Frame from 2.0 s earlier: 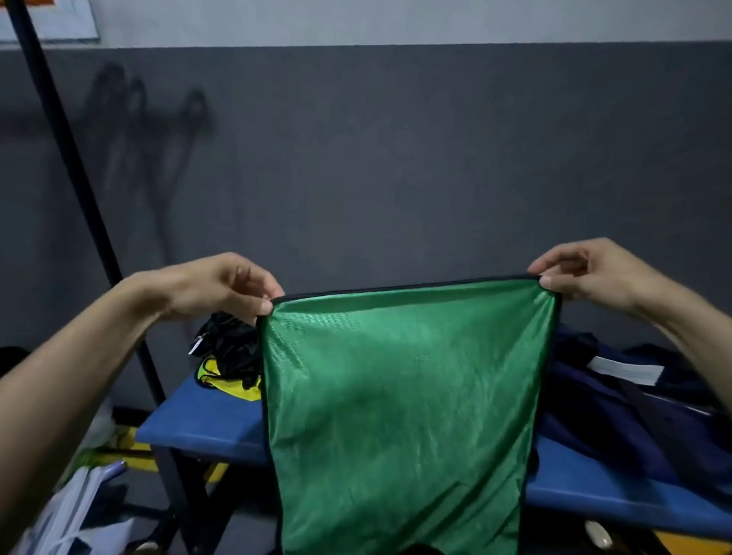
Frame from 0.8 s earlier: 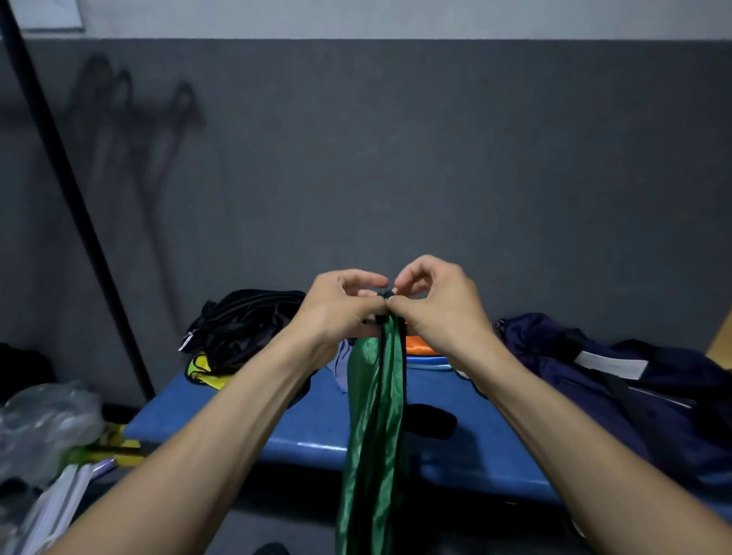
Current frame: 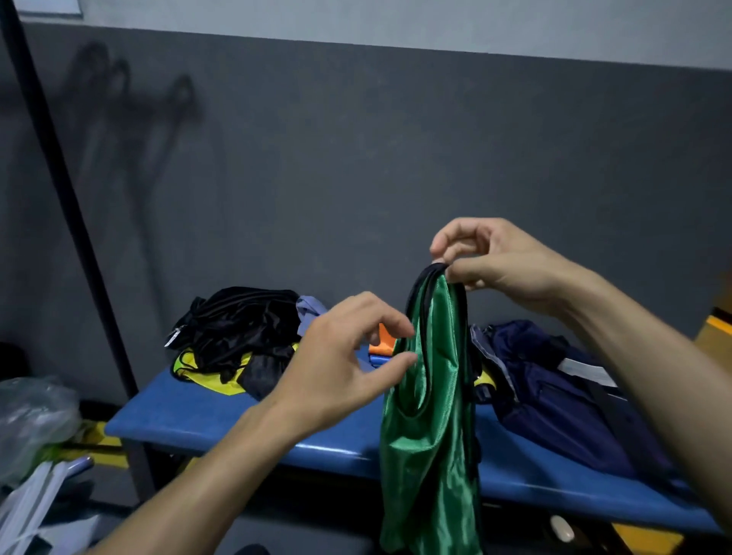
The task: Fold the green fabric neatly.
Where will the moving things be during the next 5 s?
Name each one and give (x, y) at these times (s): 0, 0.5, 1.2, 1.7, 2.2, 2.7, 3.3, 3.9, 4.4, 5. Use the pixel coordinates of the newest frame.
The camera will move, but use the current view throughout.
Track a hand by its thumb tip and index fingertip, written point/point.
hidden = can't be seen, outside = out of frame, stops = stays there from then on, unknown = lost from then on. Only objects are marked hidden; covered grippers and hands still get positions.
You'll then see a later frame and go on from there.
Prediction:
green satin vest with black trim: (430, 423) (408, 420) (402, 416) (424, 432) (394, 429) (393, 422) (397, 421) (381, 427) (385, 415) (390, 418)
left hand: (410, 352)/(407, 337) (375, 372)/(363, 362) (336, 327)/(350, 332) (408, 334)/(416, 354) (380, 377)/(353, 369) (310, 332)/(317, 338) (333, 340)/(338, 330) (332, 303)/(313, 312) (333, 305)/(314, 295) (346, 323)/(339, 308)
right hand: (449, 278)/(434, 256) (443, 276)/(431, 254) (449, 309)/(446, 288) (425, 306)/(417, 291) (438, 308)/(434, 296) (438, 299)/(439, 288) (441, 297)/(441, 283) (436, 311)/(435, 295) (448, 294)/(451, 272) (449, 302)/(456, 282)

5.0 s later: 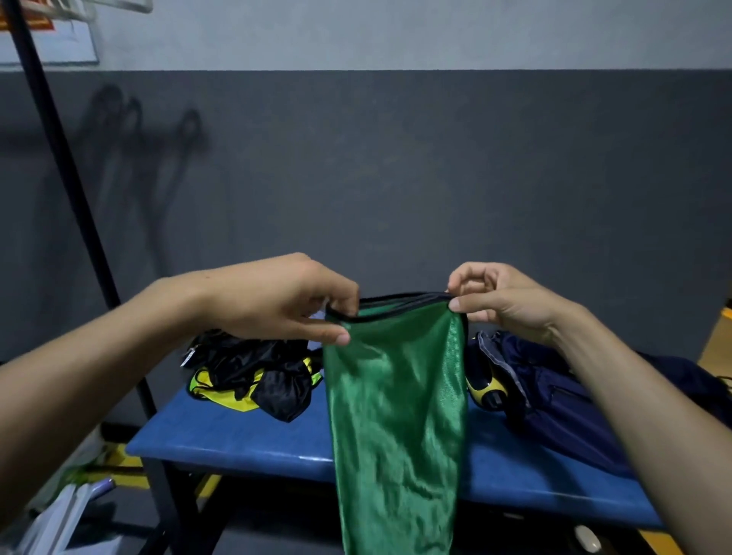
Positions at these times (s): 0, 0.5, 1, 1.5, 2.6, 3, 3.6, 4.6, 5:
green satin vest with black trim: (397, 426) (384, 404) (400, 416) (397, 419) (427, 304) (351, 422) (370, 430) (371, 410) (380, 407)
left hand: (349, 336)/(343, 322) (340, 256)/(325, 271) (324, 256)/(336, 254) (354, 259)/(332, 274) (325, 246)/(316, 273) (242, 377)/(236, 393) (337, 392)/(335, 388) (460, 404)/(458, 390) (492, 403)/(491, 395)
right hand: (450, 311)/(455, 291) (467, 292)/(467, 273) (452, 270)/(453, 254) (461, 287)/(449, 274) (389, 223)/(377, 214) (293, 352)/(292, 345) (384, 353)/(378, 345) (498, 417)/(518, 424) (497, 408)/(510, 417)

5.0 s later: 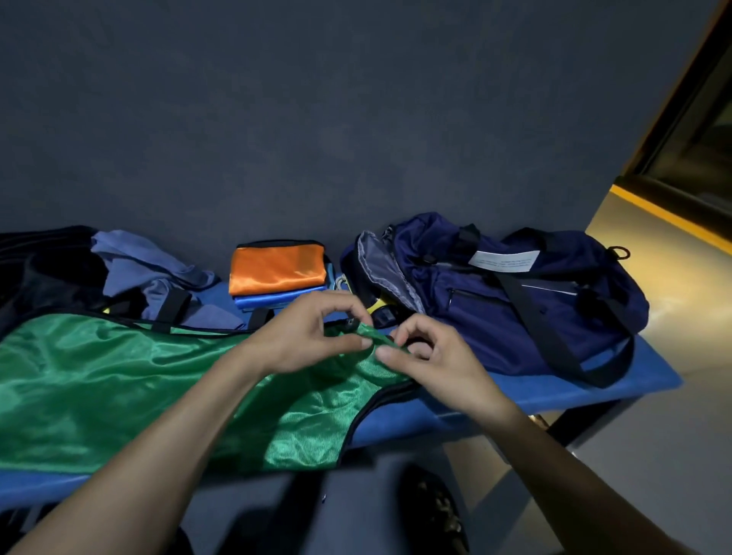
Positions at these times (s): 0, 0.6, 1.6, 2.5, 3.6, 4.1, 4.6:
green satin vest with black trim: (194, 389) (183, 391) (198, 389) (203, 396) (191, 398) (216, 405) (258, 404)
left hand: (373, 341)/(372, 329) (363, 370)/(370, 360) (395, 315)/(387, 318) (411, 320)/(398, 326) (351, 322)/(355, 319) (286, 381)/(286, 346) (288, 375)/(292, 349)
right hand: (379, 348)/(398, 351) (399, 331)/(401, 327) (402, 330)/(408, 342) (414, 334)/(400, 342) (421, 312)/(421, 330) (441, 325)/(446, 344) (469, 304)/(469, 326)

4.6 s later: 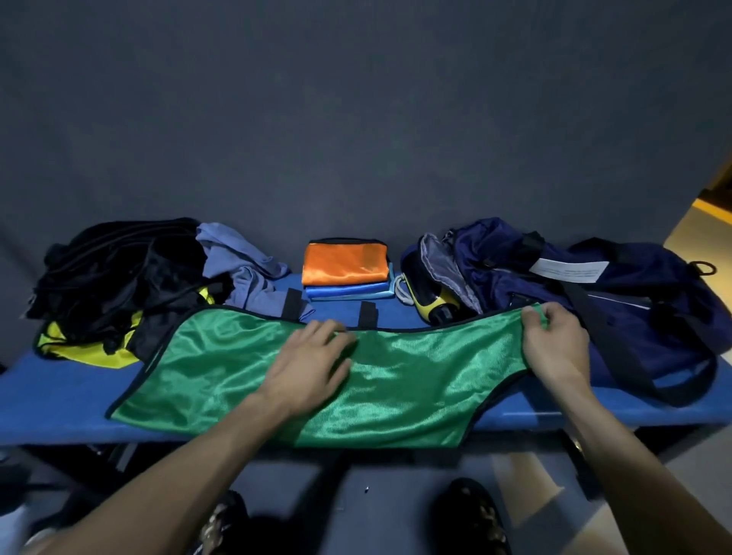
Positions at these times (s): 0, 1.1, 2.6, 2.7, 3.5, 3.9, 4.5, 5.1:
green satin vest with black trim: (326, 380) (349, 375) (286, 370) (286, 370) (286, 380) (278, 375) (276, 374) (305, 385)
left hand: (353, 357)/(357, 335) (428, 384)/(437, 346) (227, 301)/(223, 317) (229, 297)/(220, 313) (286, 311)/(282, 298) (336, 446)/(345, 415) (349, 461)/(342, 435) (332, 391)/(324, 352)
right hand: (532, 306)/(530, 328) (527, 275)/(534, 303) (275, 411)/(277, 392) (259, 449)/(243, 419) (371, 331)/(377, 328) (373, 321)/(376, 328) (344, 351)/(377, 323) (383, 348)/(399, 353)

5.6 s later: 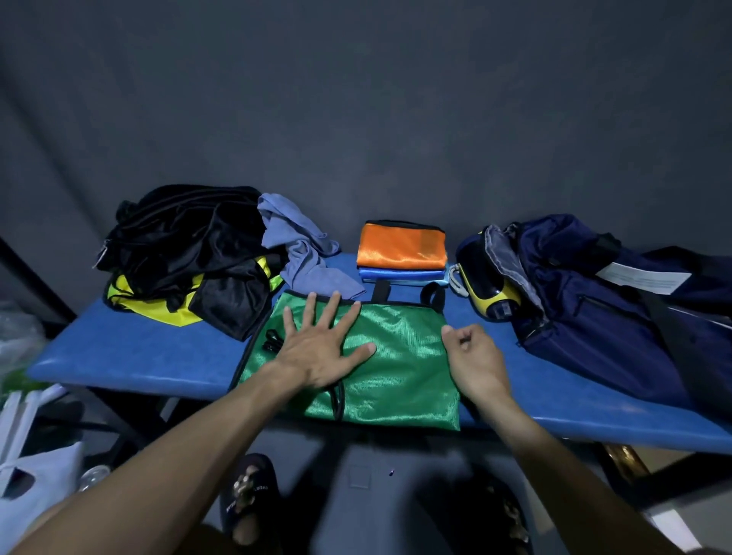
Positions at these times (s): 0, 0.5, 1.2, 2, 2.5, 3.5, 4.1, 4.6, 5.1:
green satin vest with black trim: (355, 362) (352, 363) (349, 361) (383, 359) (365, 360) (324, 351) (335, 331) (379, 303) (360, 330)
left hand: (374, 345)/(359, 302) (291, 307)/(255, 314) (292, 294)/(277, 297) (416, 380)/(403, 320) (397, 347)/(396, 315) (290, 310)/(289, 286) (343, 398)/(326, 349) (355, 197)/(326, 228) (336, 286)/(323, 295)
right hand: (447, 325)/(454, 350) (435, 333)/(461, 357) (433, 336)/(439, 355) (455, 324)/(453, 328) (403, 336)/(399, 298) (363, 435)/(326, 372) (350, 343)/(362, 351) (440, 211)/(436, 251) (398, 362)/(409, 342)

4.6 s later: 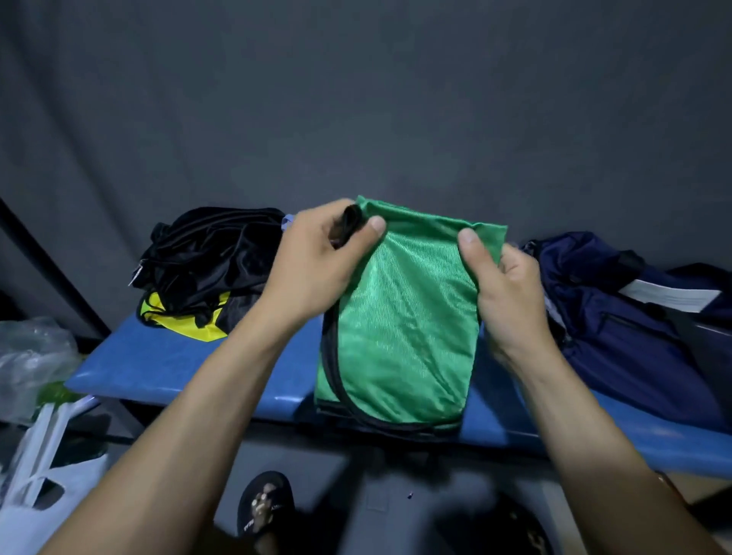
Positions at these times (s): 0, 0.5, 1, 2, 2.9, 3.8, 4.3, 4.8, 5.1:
green satin vest with black trim: (403, 320) (381, 347) (382, 350) (384, 349) (383, 344) (383, 351) stops
left hand: (379, 219)/(352, 249) (356, 303)/(344, 312) (358, 305)/(338, 314) (361, 355)/(338, 337) (400, 396)/(416, 385) (351, 438)/(320, 403) (339, 429)/(344, 419) (345, 372)/(337, 373) (346, 370)/(346, 364)
right hand: (461, 232)/(457, 270) (419, 379)/(430, 359) (422, 394)/(443, 388) (433, 420)/(403, 383) (423, 373)/(433, 387) (403, 418)/(412, 383) (392, 399)/(389, 371) (412, 416)/(393, 363) (423, 416)/(401, 363)

